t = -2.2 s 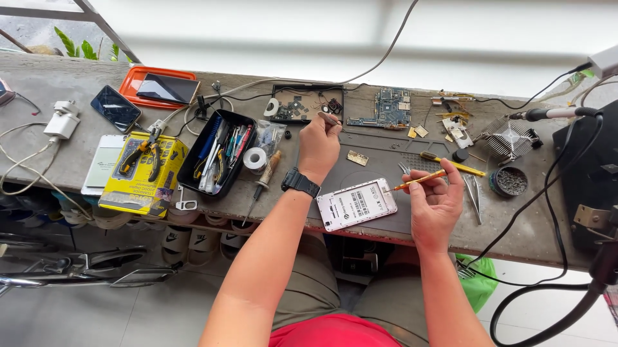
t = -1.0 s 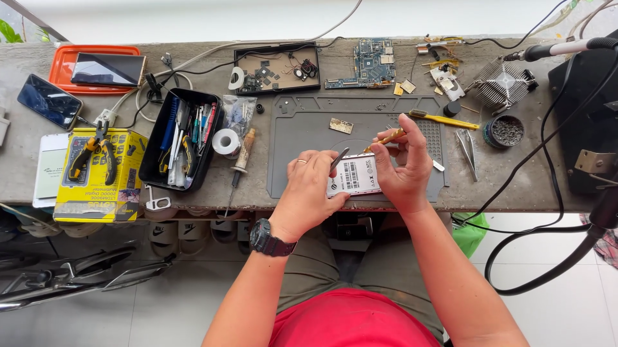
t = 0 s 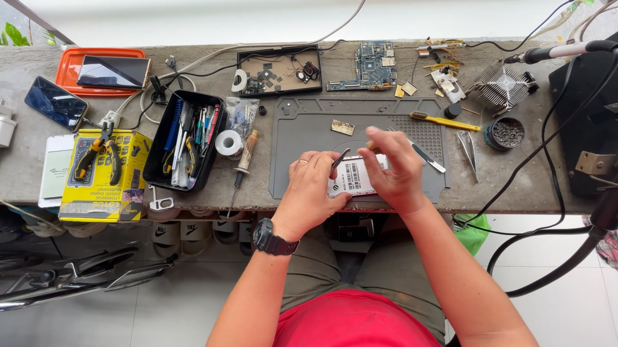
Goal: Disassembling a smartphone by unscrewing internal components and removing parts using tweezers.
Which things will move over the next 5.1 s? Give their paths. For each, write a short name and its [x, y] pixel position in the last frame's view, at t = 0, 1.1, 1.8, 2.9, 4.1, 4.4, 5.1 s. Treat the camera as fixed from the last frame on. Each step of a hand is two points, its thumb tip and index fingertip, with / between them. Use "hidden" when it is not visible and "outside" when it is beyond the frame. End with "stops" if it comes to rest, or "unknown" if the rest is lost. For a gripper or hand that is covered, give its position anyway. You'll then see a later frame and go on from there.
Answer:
gold precision screwdriver: [372, 146] [376, 144] [374, 139] [385, 137] [381, 137] [380, 143] [386, 150]
red-handled tweezers: [339, 158] [337, 158] [337, 158] [330, 143] stops
left hand: [347, 199]/[333, 180] [348, 200]/[331, 181] [348, 200]/[330, 181] [342, 146]/[341, 145] stops
right hand: [363, 151]/[371, 128] [372, 145]/[371, 124] [366, 141]/[372, 115] [376, 138]/[400, 106] [372, 143]/[392, 112] [370, 150]/[386, 124] [372, 154]/[391, 125]

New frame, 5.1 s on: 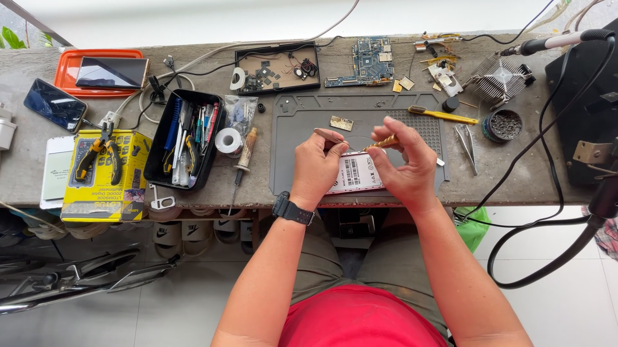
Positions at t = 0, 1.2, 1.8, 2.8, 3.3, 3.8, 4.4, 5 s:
gold precision screwdriver: [385, 143] [395, 142] [415, 140] [415, 141] [413, 142] [414, 143] [415, 142] [409, 141]
red-handled tweezers: [331, 137] [331, 136] [333, 138] [334, 140] [334, 140] [324, 125] [303, 82] [315, 123]
left hand: [345, 141]/[342, 141] [346, 141]/[342, 141] [347, 145]/[344, 142] [347, 146]/[345, 143] [347, 145]/[345, 144] [339, 131]/[335, 128] [316, 86]/[312, 86] [332, 126]/[327, 123]
right hand: [371, 147]/[390, 118] [383, 146]/[404, 118] [410, 141]/[440, 120] [408, 141]/[438, 120] [407, 142]/[435, 122] [407, 142]/[435, 122] [408, 142]/[435, 122] [402, 142]/[434, 119]

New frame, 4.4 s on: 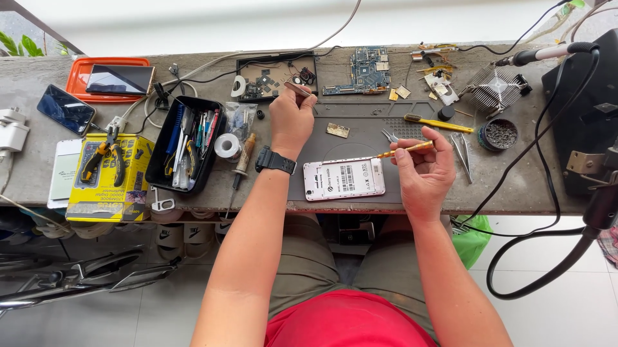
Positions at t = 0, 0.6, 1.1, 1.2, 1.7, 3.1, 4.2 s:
gold precision screwdriver: [407, 149] [400, 148] [365, 146] [364, 146] [349, 147] [349, 146] [355, 141]
red-handled tweezers: [299, 90] [309, 130] [308, 151] [309, 151] [308, 151] [311, 151] [313, 153]
left hand: [312, 94]/[308, 93] [325, 133]/[321, 130] [320, 153]/[318, 151] [321, 153]/[319, 151] [320, 154]/[318, 152] [321, 154]/[320, 155] [322, 153]/[322, 155]
right hand: [399, 149]/[425, 131] [394, 150]/[424, 127] [359, 150]/[379, 124] [358, 150]/[378, 124] [341, 151]/[348, 129] [344, 150]/[344, 125] [352, 145]/[362, 114]

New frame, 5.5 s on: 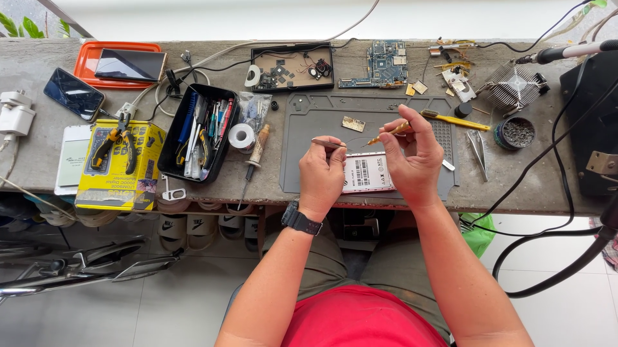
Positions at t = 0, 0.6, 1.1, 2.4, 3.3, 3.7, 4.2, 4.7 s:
gold precision screwdriver: [389, 133] [396, 141] [399, 141] [400, 143] [401, 143] [399, 142] [373, 145] [363, 143]
red-handled tweezers: [329, 144] [330, 147] [335, 148] [329, 143] [317, 90] [314, 135] [313, 160] [311, 159]
left hand: [340, 146]/[339, 147] [341, 149]/[340, 149] [343, 150]/[342, 151] [340, 142]/[338, 144] [328, 91]/[324, 91] [330, 136]/[326, 134] [326, 162]/[321, 159] [324, 160]/[320, 157]
right hand: [384, 135]/[403, 108] [391, 140]/[414, 110] [396, 139]/[422, 112] [393, 141]/[418, 115] [394, 142]/[417, 116] [393, 142]/[419, 116] [368, 146]/[386, 119] [356, 144]/[368, 119]

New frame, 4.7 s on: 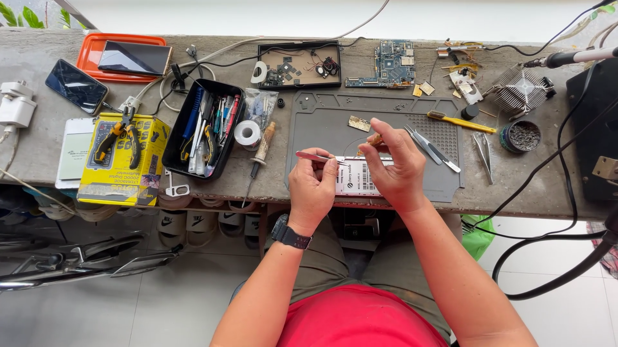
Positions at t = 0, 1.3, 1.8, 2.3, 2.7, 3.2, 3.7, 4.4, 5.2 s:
gold precision screwdriver: [371, 144] [370, 140] [372, 140] [375, 139] [377, 137] [373, 139] [371, 137] [398, 137] [425, 149]
red-handled tweezers: [318, 158] [330, 148] [329, 151] [330, 150] [330, 150] [329, 150] [329, 148] [316, 146] [323, 147]
left hand: [331, 160]/[326, 157] [339, 149]/[339, 149] [338, 151]/[338, 153] [338, 152]/[338, 153] [339, 152]/[338, 153] [339, 151]/[339, 152] [339, 151]/[340, 152] [328, 147]/[326, 147] [332, 148]/[331, 149]
right hand: [364, 144]/[377, 119] [367, 141]/[372, 116] [371, 138]/[379, 113] [373, 138]/[384, 109] [376, 135]/[389, 105] [372, 136]/[384, 109] [371, 138]/[382, 111] [399, 136]/[415, 113] [428, 145]/[448, 129]

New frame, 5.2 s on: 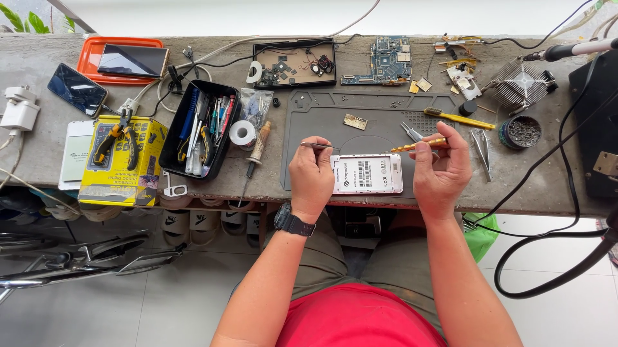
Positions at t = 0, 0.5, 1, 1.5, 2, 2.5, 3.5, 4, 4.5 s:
gold precision screwdriver: [419, 146] [418, 145] [420, 146] [424, 144] [362, 145] [353, 143] [339, 143] [342, 141] [346, 141]
red-handled tweezers: [318, 146] [314, 140] [326, 83] [309, 106] [299, 155] [298, 155] [306, 155] [308, 160] [310, 160]
left hand: [326, 146]/[325, 147] [323, 140]/[321, 140] [336, 87]/[333, 86] [324, 111]/[321, 108] [311, 157]/[312, 154] [310, 156]/[310, 154] [315, 156]/[312, 155] [318, 158]/[316, 159] [320, 159]/[318, 160]
right hand: [423, 142]/[442, 125] [422, 142]/[440, 125] [422, 144]/[440, 127] [425, 144]/[444, 127] [363, 145]/[373, 121] [353, 142]/[360, 119] [334, 147]/[329, 122] [343, 141]/[341, 115] [345, 139]/[347, 111]

